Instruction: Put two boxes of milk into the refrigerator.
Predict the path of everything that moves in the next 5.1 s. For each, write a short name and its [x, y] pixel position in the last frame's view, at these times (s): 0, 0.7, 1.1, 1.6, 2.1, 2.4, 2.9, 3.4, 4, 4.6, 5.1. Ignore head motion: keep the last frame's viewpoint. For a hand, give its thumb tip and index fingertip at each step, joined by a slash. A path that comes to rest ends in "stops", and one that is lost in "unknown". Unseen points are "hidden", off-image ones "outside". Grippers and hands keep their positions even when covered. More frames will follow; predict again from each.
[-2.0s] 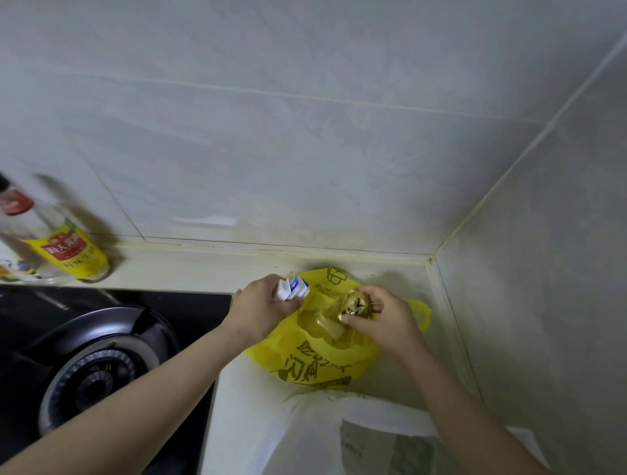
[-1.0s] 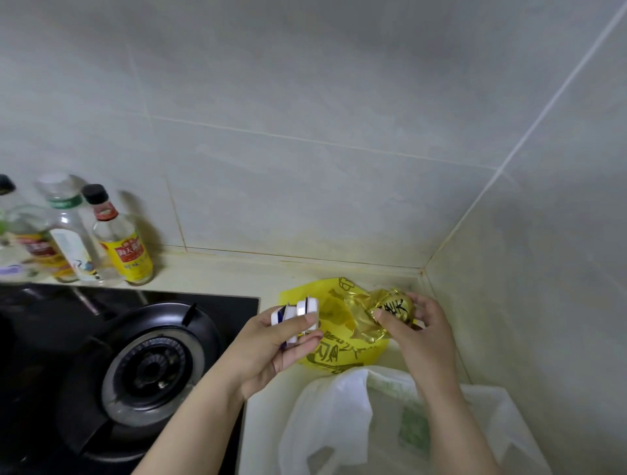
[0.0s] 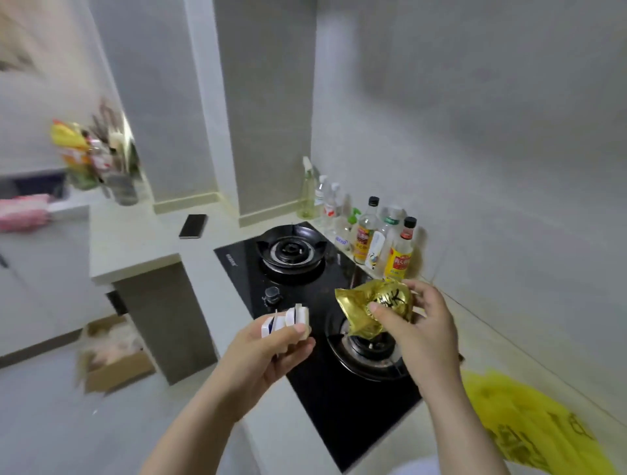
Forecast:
gold foil packet: [375, 306] outside outside hidden hidden hidden hidden hidden hidden hidden hidden
bunch of small white and blue boxes: [286, 323] outside hidden hidden hidden hidden hidden hidden hidden hidden hidden
left hand: [306, 328]/[306, 321] outside outside unknown
right hand: [369, 307]/[396, 285] outside outside unknown

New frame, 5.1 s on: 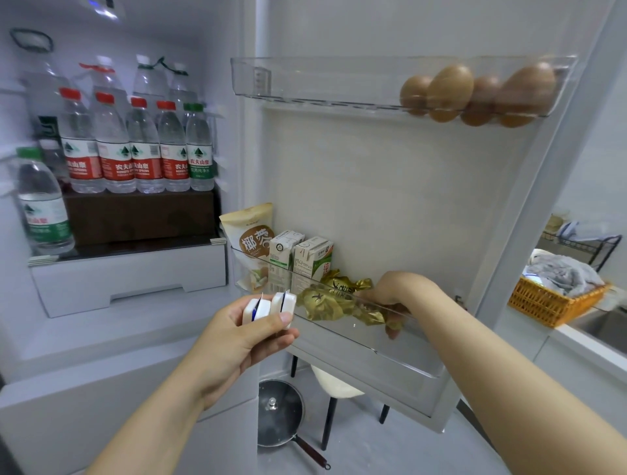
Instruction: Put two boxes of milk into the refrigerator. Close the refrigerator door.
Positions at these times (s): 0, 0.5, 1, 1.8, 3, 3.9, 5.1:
gold foil packet: [375, 309] [364, 318] [373, 328] stops
bunch of small white and blue boxes: [269, 309] [281, 304] [359, 287] [434, 318] [427, 346] [415, 356] hidden
white refrigerator door: [387, 186] [387, 186] [387, 186] [385, 179] [382, 180] [384, 180] [409, 214]
left hand: [288, 316]/[291, 302] [299, 310]/[300, 297] [374, 297]/[370, 287] [425, 321]/[419, 311] [445, 337]/[424, 328] [420, 301]/[408, 299] outside/[440, 401]
right hand: [353, 294]/[384, 318] [365, 304]/[389, 312] [462, 298]/[474, 297] [467, 288]/[537, 248] [466, 287]/[537, 248] [462, 297]/[542, 258] [509, 433]/[490, 383]

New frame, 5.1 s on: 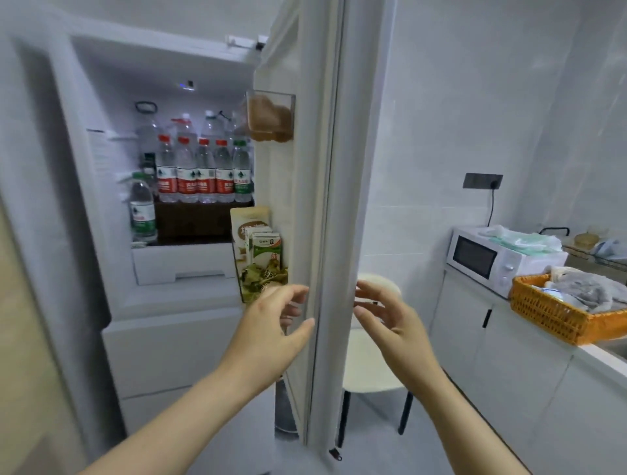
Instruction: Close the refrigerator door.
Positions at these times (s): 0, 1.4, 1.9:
white refrigerator door: [313, 196] [154, 161] [173, 150]
left hand: [313, 313]/[312, 280] [79, 258]/[59, 243] [89, 236]/[62, 218]
right hand: [357, 309]/[353, 285] [150, 250]/[160, 196] [151, 243]/[159, 185]

